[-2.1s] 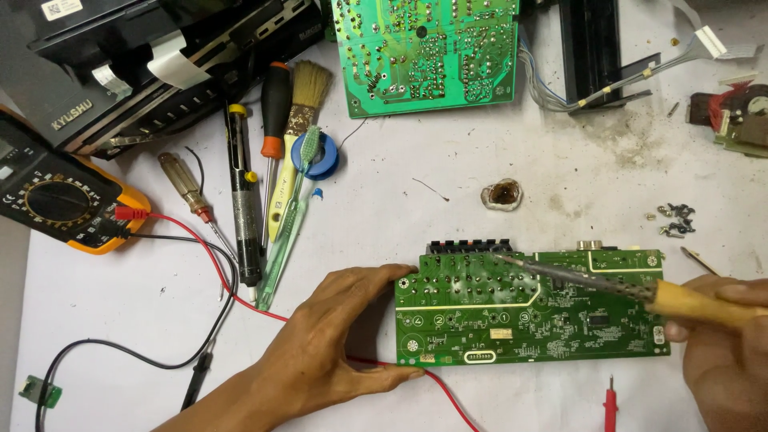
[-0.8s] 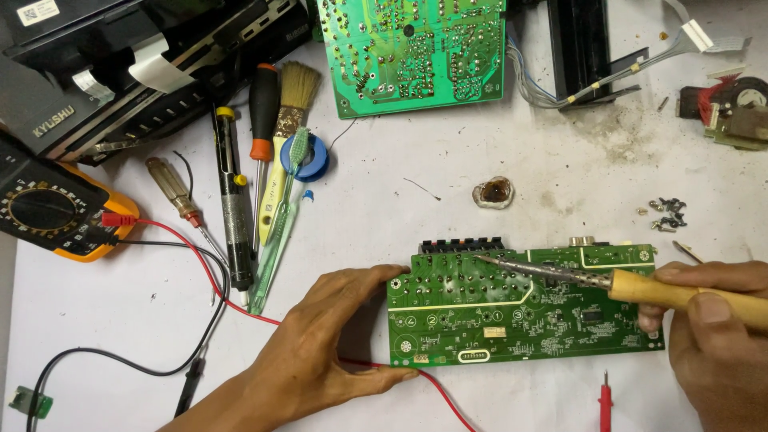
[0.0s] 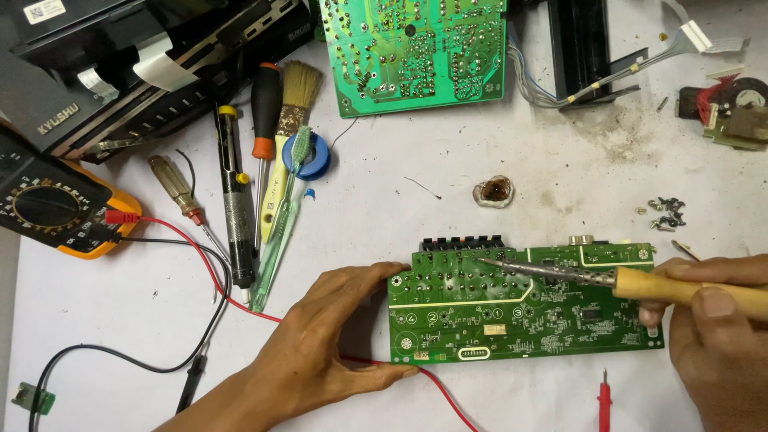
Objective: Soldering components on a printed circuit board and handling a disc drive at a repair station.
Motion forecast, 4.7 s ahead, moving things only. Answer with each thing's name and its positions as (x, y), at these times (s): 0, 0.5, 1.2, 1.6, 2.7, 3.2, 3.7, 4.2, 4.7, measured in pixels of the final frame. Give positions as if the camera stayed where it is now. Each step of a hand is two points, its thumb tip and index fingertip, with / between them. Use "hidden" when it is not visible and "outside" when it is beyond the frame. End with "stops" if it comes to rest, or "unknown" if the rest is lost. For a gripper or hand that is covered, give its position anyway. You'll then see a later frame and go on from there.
soldering iron with wooden handle: (626, 283) (624, 284) (642, 289) (643, 287) (640, 290) (647, 290) (640, 282) (638, 286) (637, 288)
right hand: (710, 293)/(664, 315) (695, 288)/(670, 280) (721, 299)/(688, 301) (729, 284)/(698, 281) (724, 282)/(694, 285) (718, 296)/(706, 286) (724, 285)/(691, 295) (716, 296)/(689, 304) (711, 293)/(696, 286)

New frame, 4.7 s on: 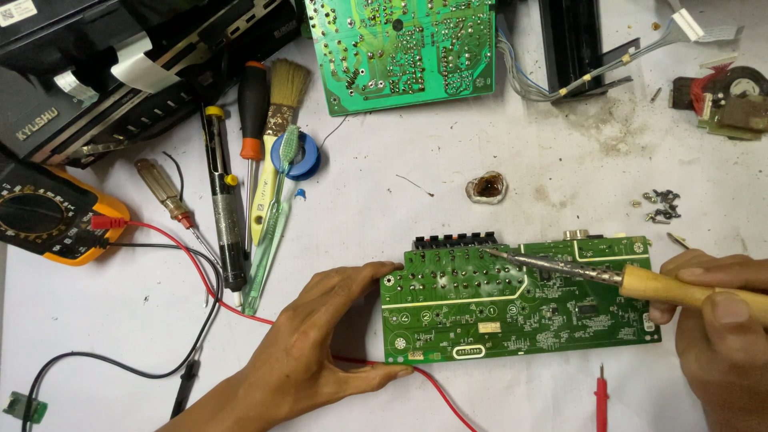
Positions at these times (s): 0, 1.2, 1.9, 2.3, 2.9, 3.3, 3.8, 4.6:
soldering iron with wooden handle: (632, 282) (650, 282) (659, 282) (654, 285) (652, 284) (658, 285) stops
right hand: (706, 286)/(691, 280) (737, 275)/(711, 283) (734, 279)/(719, 285) (745, 289)/(711, 281) (741, 288)/(710, 288) (735, 286)/(717, 290) (742, 287)/(720, 285) (744, 281)/(725, 286)

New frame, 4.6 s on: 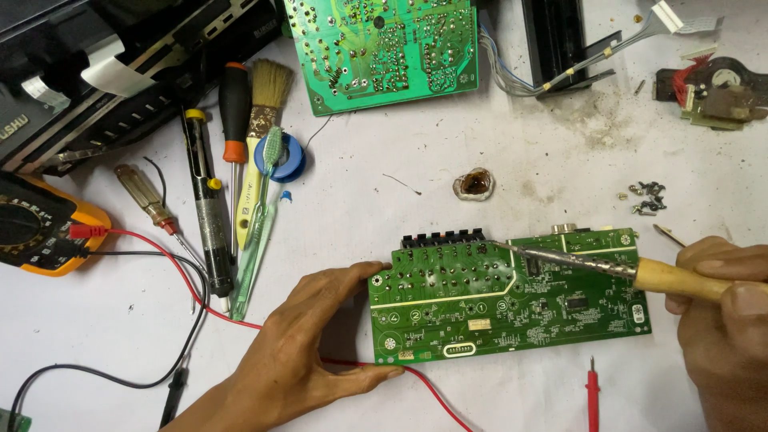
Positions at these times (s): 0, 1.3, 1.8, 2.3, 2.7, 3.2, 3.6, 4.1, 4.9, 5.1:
long green circuit board with speaker terminals: (509, 295) (498, 300) (518, 308) (553, 342) (562, 358) (506, 308) (490, 305) (485, 308) stops
soldering iron with wooden handle: (646, 275) (643, 243) (711, 272) (737, 275) (737, 278) (661, 280) (584, 284) (568, 284) (589, 278) (580, 284)
left hand: (401, 374)/(378, 267) (397, 367)/(380, 276) (393, 364)/(388, 306) (384, 373)/(401, 319) (396, 384)/(406, 341) (401, 384)/(381, 293) (397, 392)/(373, 280) (395, 391)/(369, 282) (394, 393)/(367, 278) (388, 392)/(365, 272)
right hand: (728, 270)/(710, 275) (753, 267)/(706, 241) outside (742, 315)/outside (729, 296)/(764, 294) (742, 307)/(710, 270) (667, 308)/(642, 271) (644, 284)/(616, 285) (662, 284)/(609, 300) (662, 312)/(640, 281)

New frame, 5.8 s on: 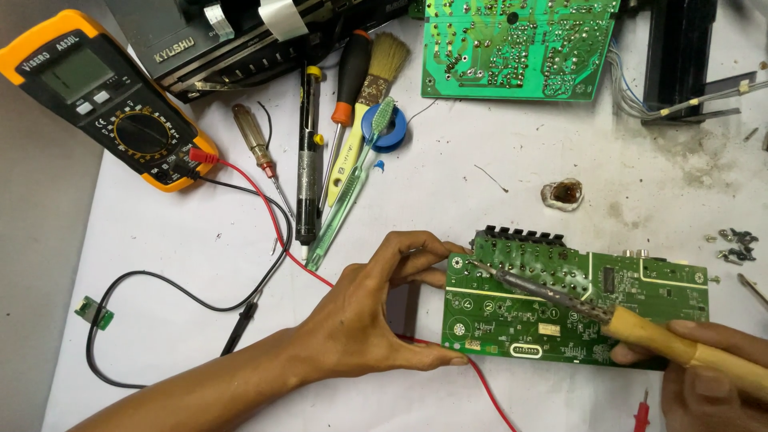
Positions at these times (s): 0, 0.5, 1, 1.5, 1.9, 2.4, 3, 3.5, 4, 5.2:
soldering iron with wooden handle: (619, 324) (617, 325) (617, 325) (627, 325) (633, 324) (630, 324) (628, 325) (641, 324) (637, 324) (643, 330)
right hand: (705, 355)/(676, 325) (703, 358)/(674, 324) (703, 362)/(675, 326) (723, 366)/(686, 331) (729, 371)/(693, 328) (724, 358)/(690, 330) (719, 356)/(687, 331) (740, 366)/(708, 326) (734, 344)/(699, 332) (745, 379)/(707, 340)

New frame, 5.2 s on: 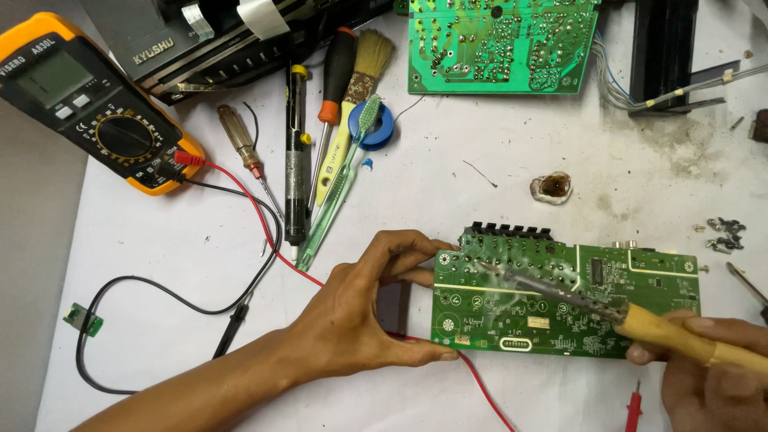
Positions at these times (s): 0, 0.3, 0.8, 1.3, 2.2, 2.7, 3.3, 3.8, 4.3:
soldering iron with wooden handle: (634, 322) (609, 329) (604, 323) (603, 325) (626, 325) (619, 325) (617, 331) (633, 325) (628, 329)
right hand: (733, 367)/(697, 330) (702, 376)/(672, 329) (684, 360)/(657, 321) (689, 360)/(668, 327) (723, 365)/(689, 329) (712, 365)/(678, 328) (710, 372)/(678, 333) (737, 369)/(699, 331) (727, 373)/(693, 333)

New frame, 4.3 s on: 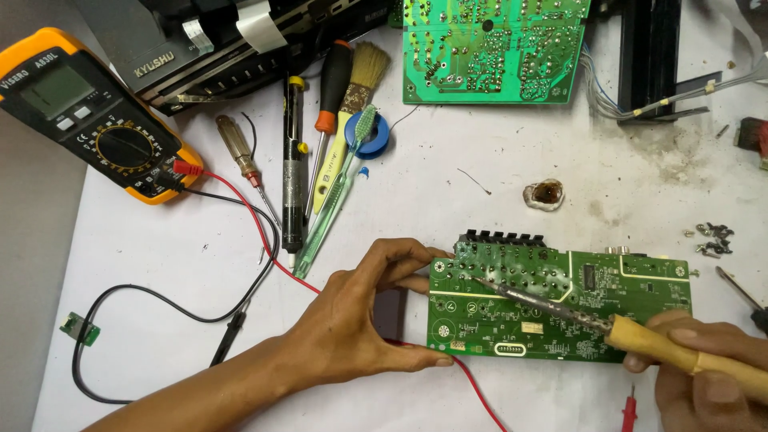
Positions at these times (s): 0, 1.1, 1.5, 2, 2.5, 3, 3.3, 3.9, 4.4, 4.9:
soldering iron with wooden handle: (620, 334) (640, 332) (629, 332) (623, 335) (626, 336) (637, 340) (629, 342) (624, 348) (653, 342) (640, 340)
right hand: (717, 377)/(683, 338) (736, 374)/(704, 341) (723, 375)/(693, 339) (717, 389)/(688, 349) (718, 382)/(691, 344) (736, 379)/(699, 350) (722, 384)/(692, 351) (728, 402)/(687, 360) (746, 381)/(719, 340) (743, 385)/(703, 344)

